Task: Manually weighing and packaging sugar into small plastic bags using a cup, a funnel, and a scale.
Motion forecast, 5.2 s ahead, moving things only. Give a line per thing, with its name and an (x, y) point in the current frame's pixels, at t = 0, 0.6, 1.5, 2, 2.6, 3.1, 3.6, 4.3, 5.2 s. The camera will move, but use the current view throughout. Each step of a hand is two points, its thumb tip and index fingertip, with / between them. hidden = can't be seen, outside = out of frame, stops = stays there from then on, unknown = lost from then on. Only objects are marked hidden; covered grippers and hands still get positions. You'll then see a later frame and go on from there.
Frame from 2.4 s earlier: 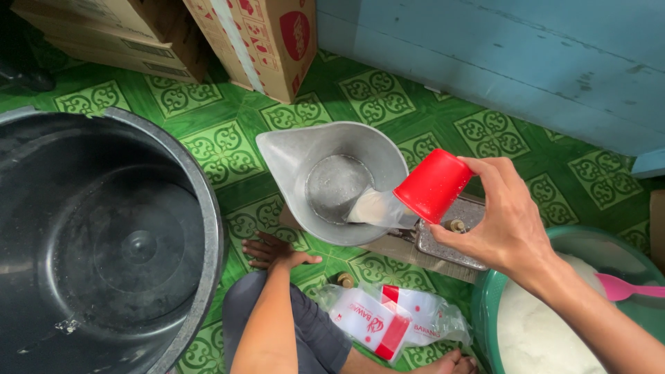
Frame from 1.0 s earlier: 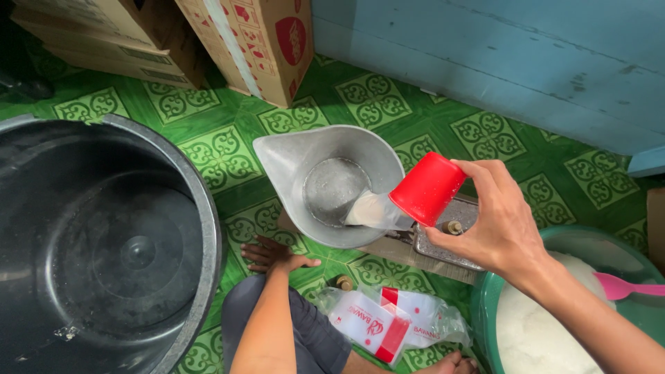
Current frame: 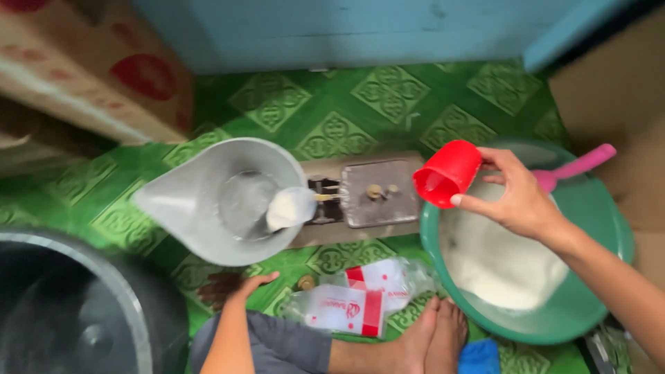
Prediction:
red plastic cup: (448, 173) (498, 223) (482, 209) (490, 227) (510, 202) (424, 163) (315, 169) (278, 188) (279, 185)
left hand: (273, 271)/(227, 278) (275, 281)/(267, 288) (280, 282)/(260, 287) (275, 283)/(262, 292) (270, 281)/(259, 289) (267, 277)/(201, 282) (272, 278)/(204, 282) stops
right hand: (461, 202)/(473, 153) (498, 245)/(517, 205) (481, 230)/(496, 199) (495, 246)/(502, 215) (526, 221)/(531, 192) (445, 183)/(445, 138) (334, 193)/(331, 136) (299, 220)/(290, 157) (299, 217)/(291, 154)

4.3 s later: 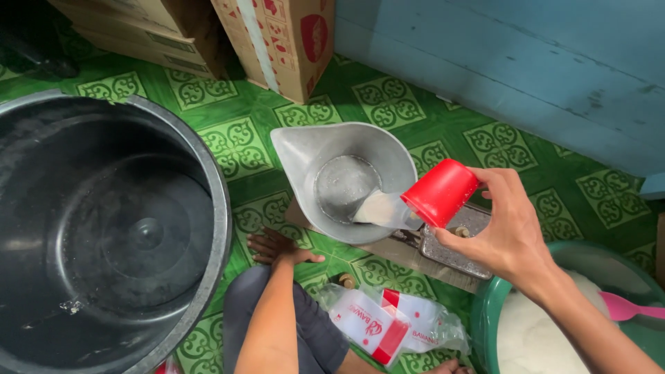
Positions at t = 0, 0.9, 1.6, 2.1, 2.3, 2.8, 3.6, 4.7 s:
red plastic cup: (441, 192) (442, 190) (446, 188) (448, 186) (447, 186) (445, 187) (443, 186) (635, 326)
left hand: (320, 256)/(261, 229) (321, 255)/(261, 230) (320, 255)/(261, 230) (321, 255)/(260, 230) (321, 255)/(260, 230) (321, 255)/(260, 230) (322, 254)/(262, 230) (315, 258)/(298, 256)
right hand: (444, 230)/(471, 172) (445, 227)/(472, 169) (449, 225)/(478, 169) (450, 224)/(480, 167) (450, 223)/(479, 166) (450, 224)/(476, 167) (448, 226)/(476, 164) (606, 341)/(663, 335)

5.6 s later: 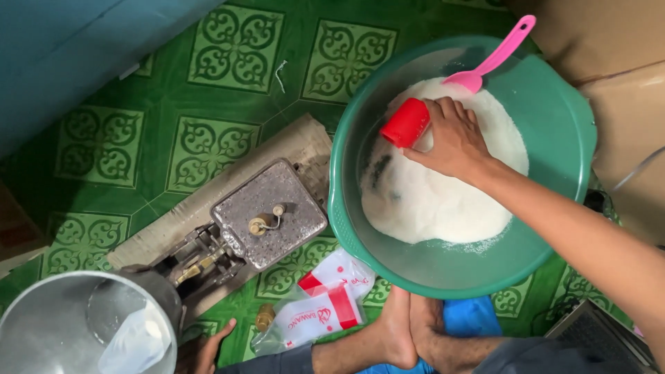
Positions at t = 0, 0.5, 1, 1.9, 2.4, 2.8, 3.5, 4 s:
red plastic cup: (406, 123) (390, 132) (388, 202) (420, 200) (153, 332) outside outside outside
right hand: (403, 152)/(426, 104) (394, 161)/(404, 112) (399, 227)/(387, 180) (450, 224)/(439, 172) outside/(148, 283) outside/(34, 340) outside outside

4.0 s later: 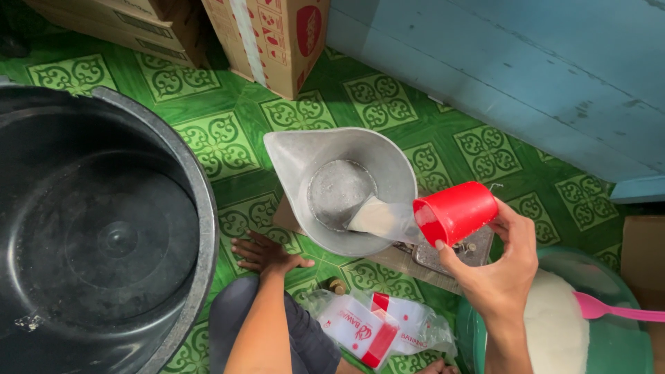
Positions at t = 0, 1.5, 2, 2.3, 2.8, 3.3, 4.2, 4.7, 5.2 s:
red plastic cup: (455, 214) (452, 214) (451, 214) (453, 214) (457, 215) (458, 215) (575, 288) (573, 343) (557, 332)
left hand: (310, 261)/(246, 234) (310, 260)/(246, 235) (309, 260)/(246, 235) (310, 260)/(246, 235) (310, 259)/(246, 235) (311, 258)/(247, 234) (302, 259)/(273, 240) (305, 267)/(291, 268) (298, 274)/(282, 279)
right hand: (444, 248)/(488, 202) (439, 249)/(488, 202) (438, 250)/(486, 203) (440, 251)/(489, 204) (442, 251)/(492, 204) (442, 251)/(494, 205) (575, 314)/(603, 287) (549, 352)/(604, 350) (539, 339)/(577, 329)

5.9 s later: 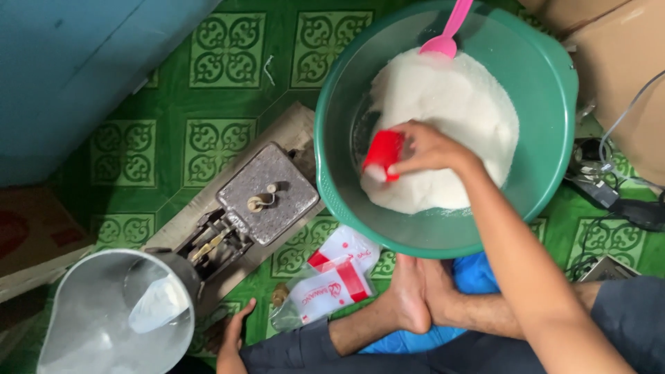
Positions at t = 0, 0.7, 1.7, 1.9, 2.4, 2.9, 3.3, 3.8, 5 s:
red plastic cup: (383, 155) (352, 155) (39, 353) (33, 356) outside outside outside outside outside
left hand: (251, 302)/(251, 312) (241, 304)/(242, 308) (222, 313)/(173, 354) stops
right hand: (396, 172)/(392, 134) (372, 175)/(369, 127) (74, 373)/(10, 334) outside/(4, 340) outside outside outside outside outside

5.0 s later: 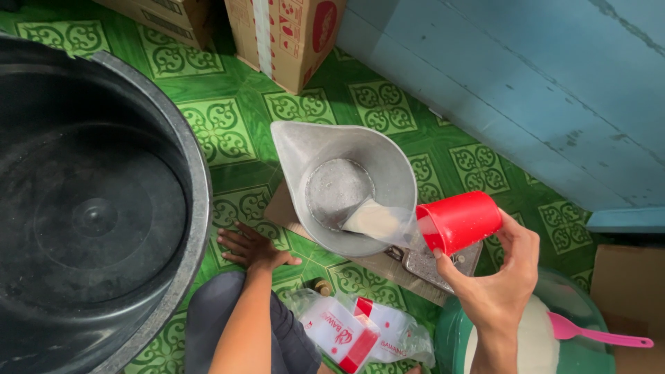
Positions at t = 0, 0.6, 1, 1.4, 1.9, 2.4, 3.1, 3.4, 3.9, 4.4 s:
red plastic cup: (459, 222) (460, 222) (459, 222) (457, 224) (458, 224) (463, 225) (497, 257) (575, 324) (545, 363) (532, 344)
left hand: (298, 257)/(233, 225) (298, 256)/(235, 225) (298, 256)/(234, 225) (298, 256)/(234, 225) (298, 257)/(234, 225) (298, 256)/(234, 225) (303, 255)/(242, 220) (295, 259)/(259, 230) (298, 267)/(281, 265) (293, 269)/(275, 273)
right hand: (443, 255)/(495, 214) (442, 254)/(496, 214) (442, 255)/(495, 214) (440, 254)/(495, 215) (440, 256)/(495, 218) (442, 255)/(500, 218) (501, 283)/(526, 248) (570, 339)/(600, 323) (526, 373)/(569, 368) (516, 353)/(553, 345)

